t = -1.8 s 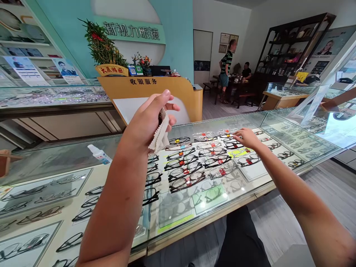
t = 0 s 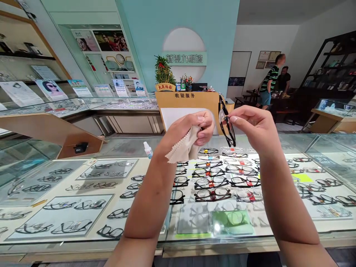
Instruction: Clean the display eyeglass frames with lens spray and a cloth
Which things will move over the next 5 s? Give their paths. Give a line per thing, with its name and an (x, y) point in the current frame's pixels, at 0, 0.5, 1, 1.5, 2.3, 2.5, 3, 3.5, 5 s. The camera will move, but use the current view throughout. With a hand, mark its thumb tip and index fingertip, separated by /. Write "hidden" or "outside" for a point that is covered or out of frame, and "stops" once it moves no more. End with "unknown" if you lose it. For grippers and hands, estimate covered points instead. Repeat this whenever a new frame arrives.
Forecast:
beige cleaning cloth: (184, 146) (193, 144) (193, 145) (196, 144) (193, 145) (193, 146) (197, 148) (199, 150) (205, 148)
black round-framed eyeglasses: (226, 121) (226, 123) (224, 124) (218, 124) (219, 125) (218, 124) (223, 128) (228, 132) (225, 122)
left hand: (212, 122)/(200, 129) (220, 125)/(210, 132) (217, 126)/(210, 132) (223, 125)/(214, 124) (218, 118)/(214, 128) (218, 120)/(216, 125) (226, 120)/(219, 133) (228, 125)/(219, 138) (229, 113)/(222, 126)
right hand: (229, 119)/(226, 122) (228, 123)/(227, 127) (227, 124)/(225, 129) (221, 125)/(220, 130) (221, 123)/(225, 123) (221, 124)/(222, 124) (221, 127)/(224, 125) (223, 134)/(226, 131) (229, 120)/(224, 120)

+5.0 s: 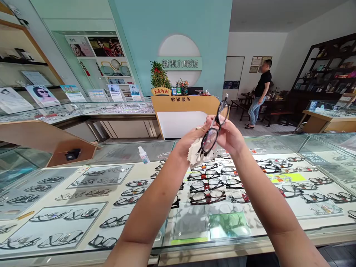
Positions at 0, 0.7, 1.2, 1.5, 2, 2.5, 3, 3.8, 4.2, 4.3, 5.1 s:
beige cleaning cloth: (197, 151) (192, 146) (174, 148) (175, 141) (180, 150) (184, 152) (194, 151) (187, 156) (181, 160) (180, 161) (171, 166)
black round-framed eyeglasses: (216, 126) (214, 124) (223, 139) (239, 111) (226, 117) (222, 121) (217, 125) (225, 115) (225, 141) (224, 143) (214, 150)
small white lens spray bottle: (144, 155) (144, 155) (144, 155) (144, 155) (144, 155) (144, 155) (144, 155) (144, 155) (144, 155) (144, 155) (164, 151)
left hand: (218, 118)/(213, 129) (213, 121)/(207, 124) (192, 128)/(188, 135) (184, 122)/(180, 126) (192, 134)/(188, 138) (202, 139)/(197, 139) (217, 124)/(212, 130) (201, 126)/(198, 133) (143, 147)/(133, 148) (147, 150)/(134, 149) (171, 152)/(169, 149)
right hand: (218, 124)/(215, 124) (216, 123)/(217, 127) (225, 140)/(226, 140) (243, 111)/(245, 115) (228, 114)/(232, 119) (224, 118)/(228, 124) (221, 122)/(224, 128) (228, 115)/(228, 120) (229, 140)/(227, 142) (227, 144)/(226, 144) (215, 152)/(219, 153)

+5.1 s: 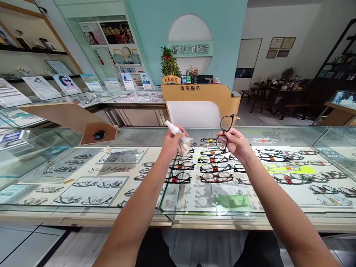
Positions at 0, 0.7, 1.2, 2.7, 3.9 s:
beige cleaning cloth: (184, 147) (191, 158) hidden hidden hidden
black round-framed eyeglasses: (225, 133) (208, 145) (207, 146) (228, 131) (231, 129)
small white lens spray bottle: (177, 133) (194, 145) (197, 143) (160, 135) (164, 136)
left hand: (183, 134)/(181, 131) (192, 134)/(198, 148) (199, 139)/(196, 150) (166, 136)/(159, 137) unknown
right hand: (226, 134)/(229, 136) (209, 146)/(212, 147) (207, 148)/(211, 149) (230, 130)/(230, 131) (233, 128)/(233, 130)

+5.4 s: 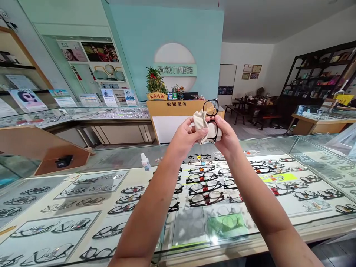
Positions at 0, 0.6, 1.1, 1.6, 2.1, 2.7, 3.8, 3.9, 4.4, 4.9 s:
beige cleaning cloth: (204, 126) (209, 132) (211, 130) (210, 132) (215, 131) (210, 134) (206, 137) (207, 137) (212, 139) (205, 142)
black round-framed eyeglasses: (211, 119) (213, 121) (215, 120) (214, 121) (218, 119) (220, 117) (222, 121) (223, 121) (226, 120) (221, 125)
left hand: (212, 129)/(205, 119) (212, 121)/(214, 124) (222, 130)/(218, 122) (212, 122)/(214, 127) (221, 133)/(220, 129) (207, 122)/(209, 125) (204, 124)/(199, 124) (204, 124)/(201, 123) (204, 130)/(204, 128) (204, 129)/(196, 131)
right hand: (216, 116)/(211, 120) (213, 121)/(215, 125) (217, 118)/(217, 122) (215, 118)/(216, 123) (221, 115)/(219, 119) (224, 116)/(226, 121) (225, 121)/(227, 124) (226, 120)/(228, 124) (230, 119)/(231, 124) (223, 126)/(224, 129)

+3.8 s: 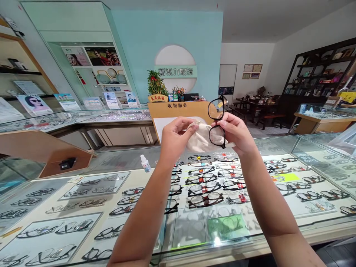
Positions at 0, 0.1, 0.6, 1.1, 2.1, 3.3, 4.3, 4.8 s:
beige cleaning cloth: (202, 138) (203, 138) (209, 141) (201, 144) (199, 150) (201, 146) (198, 152) (201, 148)
black round-framed eyeglasses: (217, 122) (218, 122) (221, 121) (216, 126) (207, 136) (210, 128) (206, 138) (211, 129)
left hand: (200, 125)/(196, 125) (200, 126)/(198, 124) (201, 131)/(201, 129) (200, 130)/(193, 132) (206, 135)/(198, 133) (202, 128)/(195, 128) (206, 132)/(195, 125) (204, 135)/(197, 142)
right hand: (220, 122)/(223, 125) (221, 121)/(224, 125) (224, 120)/(227, 124) (218, 127)/(220, 130) (208, 139)/(212, 141) (209, 130)/(212, 132) (207, 143)/(210, 142) (212, 132)/(215, 134)

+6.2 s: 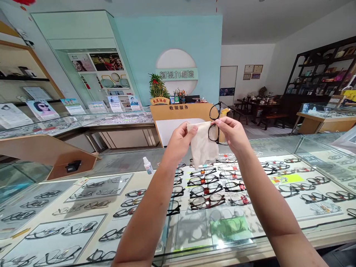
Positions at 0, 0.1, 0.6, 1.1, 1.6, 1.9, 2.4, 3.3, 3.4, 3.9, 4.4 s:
beige cleaning cloth: (203, 143) (202, 144) (206, 144) (210, 147) (209, 150) (210, 145) (196, 139) (195, 143) (195, 144) (200, 135) (198, 142)
black round-framed eyeglasses: (215, 122) (214, 123) (213, 123) (212, 123) (212, 124) (216, 119) (207, 136) (205, 142) (205, 142) (208, 138) (206, 140)
left hand: (199, 125)/(191, 135) (201, 126)/(191, 136) (203, 127)/(206, 137) (219, 139)/(216, 138) (212, 127)/(214, 132) (209, 127)/(213, 130) (191, 119)/(198, 126) (209, 132)/(201, 132) (206, 127)/(200, 132) (209, 136)/(203, 126) (198, 124)/(199, 132)
right hand: (215, 121)/(217, 125) (214, 121)/(215, 125) (210, 124)/(213, 127) (214, 122)/(214, 127) (213, 123)/(214, 129) (220, 118)/(221, 122) (208, 136)/(210, 139) (205, 138)/(205, 144) (205, 139)/(205, 145) (208, 134)/(208, 141) (207, 137)/(204, 141)

